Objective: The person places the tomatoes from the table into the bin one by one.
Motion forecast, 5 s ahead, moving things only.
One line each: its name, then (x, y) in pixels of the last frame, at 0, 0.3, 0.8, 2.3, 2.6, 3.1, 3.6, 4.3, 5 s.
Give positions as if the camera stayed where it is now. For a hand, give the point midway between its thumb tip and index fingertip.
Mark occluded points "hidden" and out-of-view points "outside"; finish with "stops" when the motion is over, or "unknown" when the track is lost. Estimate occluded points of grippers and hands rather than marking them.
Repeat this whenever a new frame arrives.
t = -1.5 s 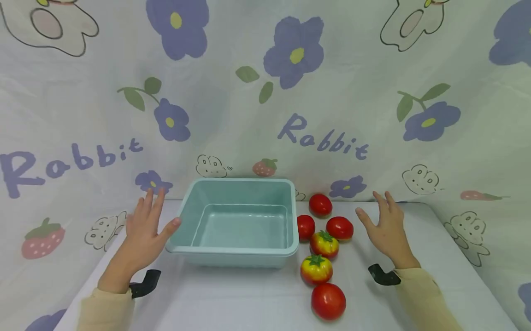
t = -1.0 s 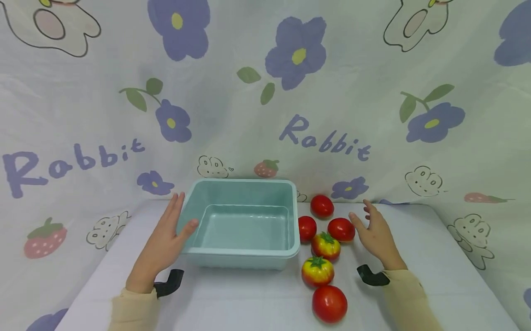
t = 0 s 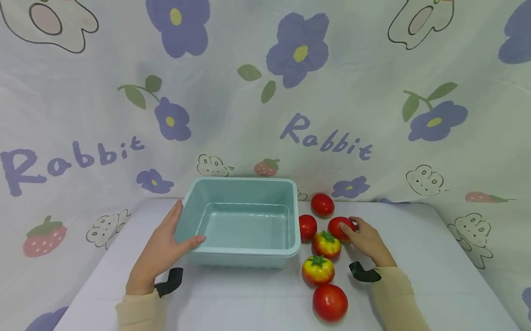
red tomato: (341, 228) (342, 228) (344, 220) (321, 210) (313, 211) (295, 215) (283, 224) (274, 232) (217, 236)
right hand: (338, 224) (338, 224) (341, 215) (318, 208) (310, 208) (290, 215) (278, 223) (267, 232) (277, 225)

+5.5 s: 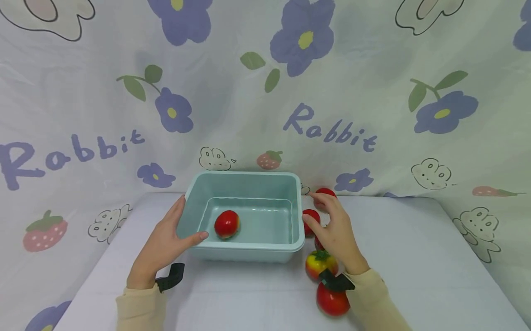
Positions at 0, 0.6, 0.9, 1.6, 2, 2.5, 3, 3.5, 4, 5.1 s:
red tomato: (310, 222) (310, 222) (310, 222) (311, 221) (312, 220) (311, 216) (312, 212) (315, 205) (317, 200) (307, 201)
right hand: (298, 207) (306, 201) (304, 205) (301, 215) (301, 217) (302, 214) (303, 209) (307, 202) (310, 198) (299, 203)

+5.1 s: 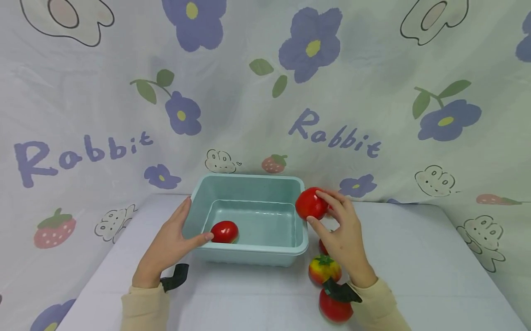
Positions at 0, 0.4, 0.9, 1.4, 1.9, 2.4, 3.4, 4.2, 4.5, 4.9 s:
red tomato: (311, 204) (303, 208) (293, 214) (284, 221) (250, 219) stops
right hand: (303, 207) (295, 212) (285, 218) (277, 225) (276, 227) (284, 223) (326, 206) (328, 219) (328, 225) (325, 231)

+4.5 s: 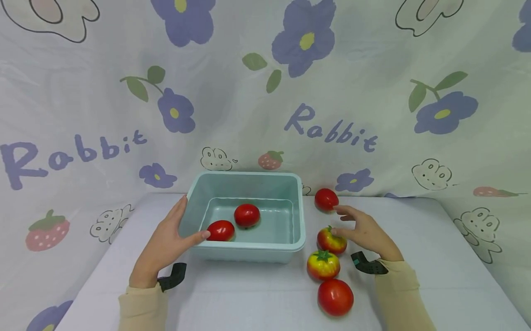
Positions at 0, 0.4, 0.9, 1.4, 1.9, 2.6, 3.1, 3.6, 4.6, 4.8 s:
red tomato with yellow top: (332, 241) (332, 241) (329, 240) (328, 233) (328, 224) (330, 208) (323, 204) (312, 204) (286, 219) (284, 220)
right hand: (325, 221) (323, 227) (320, 235) (318, 228) (320, 218) (323, 204) (317, 202) (303, 204) (276, 221) (273, 223)

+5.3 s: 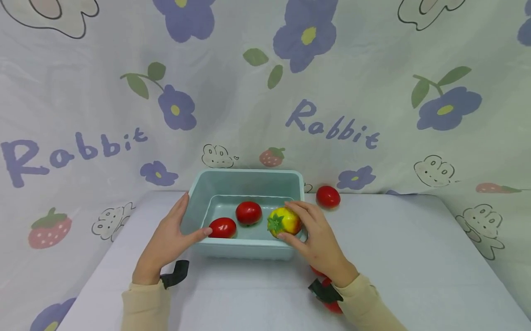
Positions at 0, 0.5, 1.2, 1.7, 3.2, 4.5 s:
red tomato with yellow top: (285, 222) (249, 233) stops
right hand: (273, 222) (292, 209) (318, 192) (320, 186) (320, 196) (323, 188)

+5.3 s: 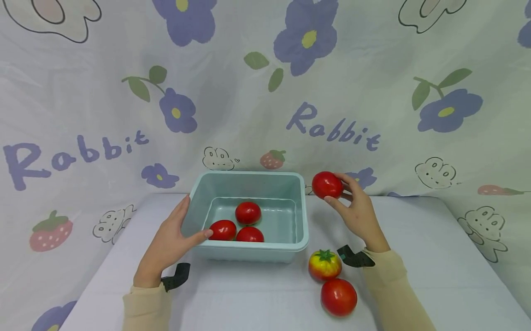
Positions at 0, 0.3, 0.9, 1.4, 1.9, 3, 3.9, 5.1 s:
red tomato: (327, 186) (325, 186) (315, 191) (308, 197) (292, 209) (281, 229) (280, 215) (280, 215)
right hand: (323, 186) (320, 188) (309, 194) (302, 200) (287, 213) (273, 228) (299, 212) (318, 251)

